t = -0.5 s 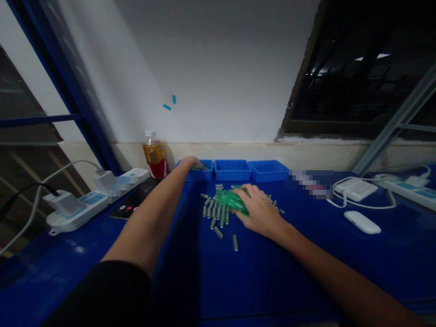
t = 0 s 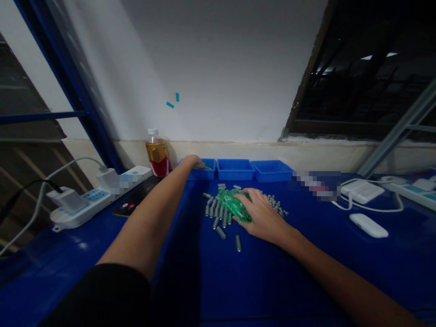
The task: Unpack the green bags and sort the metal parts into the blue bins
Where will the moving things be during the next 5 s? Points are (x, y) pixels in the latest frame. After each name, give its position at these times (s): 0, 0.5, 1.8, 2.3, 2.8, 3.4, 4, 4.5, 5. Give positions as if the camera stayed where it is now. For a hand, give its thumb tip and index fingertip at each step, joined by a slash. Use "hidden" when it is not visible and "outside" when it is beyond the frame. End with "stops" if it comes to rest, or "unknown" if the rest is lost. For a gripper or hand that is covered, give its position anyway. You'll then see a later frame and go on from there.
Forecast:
bunch of small green bags: (234, 204) (233, 205) (236, 197) (249, 180) (233, 203) (233, 204) (229, 212) stops
bunch of small green bags: hidden (202, 168) (238, 217) (234, 211) (234, 211) (234, 211) hidden hidden hidden
blue plastic bin: (203, 172) (203, 172) (203, 172) (203, 172) (203, 172) (203, 172) (203, 172) (192, 169) (191, 173)
right hand: (237, 217)/(234, 198) (241, 220)/(234, 199) (242, 211)/(241, 187) (263, 188)/(258, 173) (257, 210)/(240, 194) (256, 210)/(240, 193) (251, 188)/(249, 170) (246, 175)/(248, 168) (249, 180)/(251, 176)

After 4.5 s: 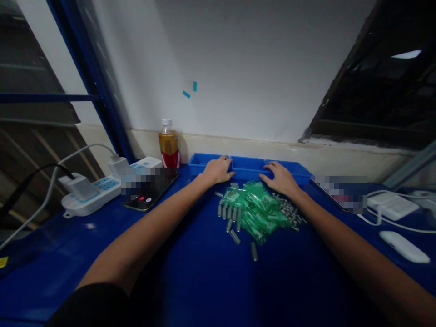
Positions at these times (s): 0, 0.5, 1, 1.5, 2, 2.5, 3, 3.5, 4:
blue plastic bin: (207, 164) (206, 169) (204, 172) (208, 176) stops
blue plastic bin: (293, 173) (297, 179) stops
small green bag: hidden hidden hidden (249, 201) (253, 203) (236, 193) (218, 181) (203, 172) (203, 172)
small silver metal part: hidden hidden hidden hidden hidden hidden (220, 196) (218, 196) (247, 206)
left hand: (235, 174)/(232, 162) (235, 179)/(232, 168) (242, 180)/(241, 164) (252, 194)/(253, 208) (249, 215)/(256, 209) (237, 192)/(236, 196) (213, 172)/(219, 162) (216, 195)/(218, 196) (245, 205)/(245, 208)
right hand: (261, 176)/(263, 169) (264, 181)/(266, 177) (263, 193)/(264, 185) (260, 207)/(255, 207) (259, 194)/(253, 199) (259, 209)/(245, 197) (252, 206)/(248, 200) (250, 209)/(246, 205) (250, 211)/(251, 212)

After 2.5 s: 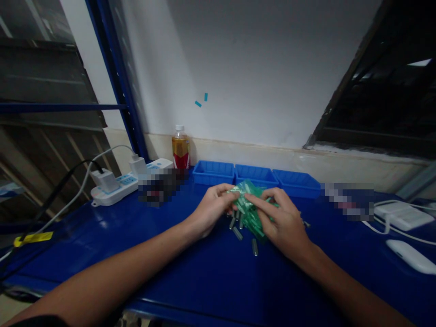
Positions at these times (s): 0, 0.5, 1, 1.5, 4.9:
small green bag: (240, 192) (223, 180) (210, 172) stops
small silver metal part: hidden (224, 194) (223, 194) (248, 201) (218, 209)
left hand: (240, 189)/(239, 194) (219, 172)/(224, 164) (222, 194)/(223, 196) (247, 201)/(248, 205) (221, 204)/(220, 205)
right hand: (259, 205)/(247, 194) (254, 204)/(250, 198) (252, 207)/(248, 203) (252, 207)/(252, 208) unknown

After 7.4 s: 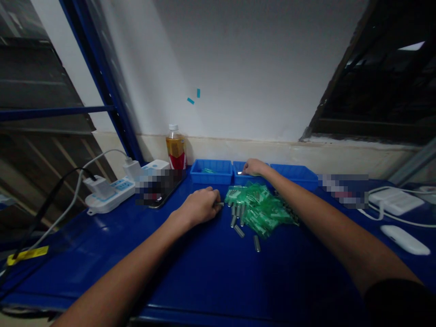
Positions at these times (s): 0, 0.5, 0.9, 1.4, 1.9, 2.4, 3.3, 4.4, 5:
small silver metal part: hidden (233, 193) (247, 200) (245, 201) (258, 165) (248, 174) (245, 171) hidden hidden
small silver metal part: hidden hidden hidden hidden hidden hidden (234, 212) (240, 170) (239, 171)
left hand: (219, 208)/(219, 206) (236, 196)/(235, 191) (242, 205)/(245, 200) (244, 199)/(241, 206) (238, 214)/(236, 209) (231, 225)/(235, 225) (231, 216)/(230, 215) (233, 217)/(233, 216) (232, 210)/(232, 213)
right hand: (241, 172)/(244, 170) (245, 203)/(241, 196) (252, 201)/(256, 211) (250, 203)/(249, 204) (257, 170)/(258, 172) (255, 177)/(252, 179) (236, 218)/(236, 219) (239, 172)/(240, 170) (238, 169)/(239, 167)

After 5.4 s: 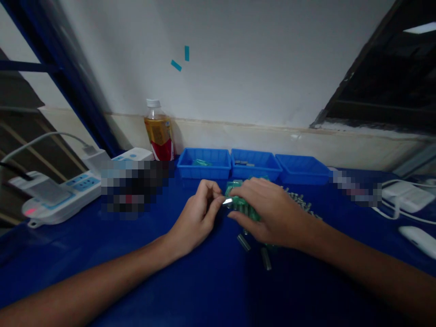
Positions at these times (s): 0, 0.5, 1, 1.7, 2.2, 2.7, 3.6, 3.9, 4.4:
small silver metal part: (228, 202) (248, 155) (241, 161) (245, 163) hidden hidden hidden hidden hidden
small silver metal part: hidden hidden hidden (250, 225) (251, 230) (252, 234) (252, 163) stops
left hand: (223, 198)/(221, 199) (231, 212)/(235, 202) (224, 203)/(223, 201) (224, 199)/(224, 206) (241, 235)/(248, 230) (243, 233)/(244, 243) (228, 211)/(224, 206) (229, 208)/(226, 200) (229, 201)/(228, 199)
right hand: (233, 206)/(232, 196) (250, 157)/(251, 160) (242, 165)/(242, 162) (260, 228)/(255, 215) (255, 237)/(256, 241) (255, 244)/(251, 236) (253, 164)/(256, 162) (253, 160)/(254, 159) (253, 202)/(250, 199)

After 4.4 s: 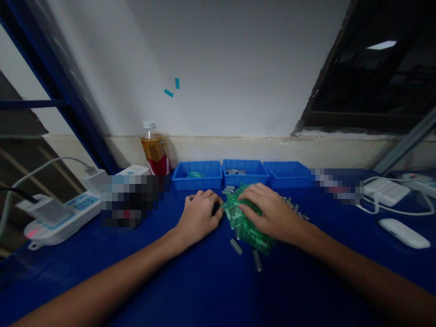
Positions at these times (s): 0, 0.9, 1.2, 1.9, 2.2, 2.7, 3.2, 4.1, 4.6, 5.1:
small silver metal part: hidden (234, 211) (236, 201) (249, 171) (240, 172) hidden hidden hidden hidden hidden
small green bag: hidden hidden hidden hidden (219, 204) (242, 222) (235, 217) (203, 167) (200, 177) (200, 177)
left hand: (222, 209)/(221, 207) (231, 216)/(234, 213) (232, 212)/(234, 208) (230, 216)/(227, 190) (226, 208)/(226, 205) (221, 221)/(244, 226) (230, 223)/(235, 220) (199, 173)/(199, 157) (227, 209)/(233, 203) (223, 199)/(223, 200)
right hand: (241, 207)/(240, 205) (237, 218)/(237, 212) (241, 200)/(241, 198) (245, 172)/(248, 169) (240, 166)/(245, 176) (242, 217)/(240, 210) (253, 208)/(251, 212) (246, 221)/(242, 213) (248, 213)/(248, 208) (248, 207)/(249, 212)

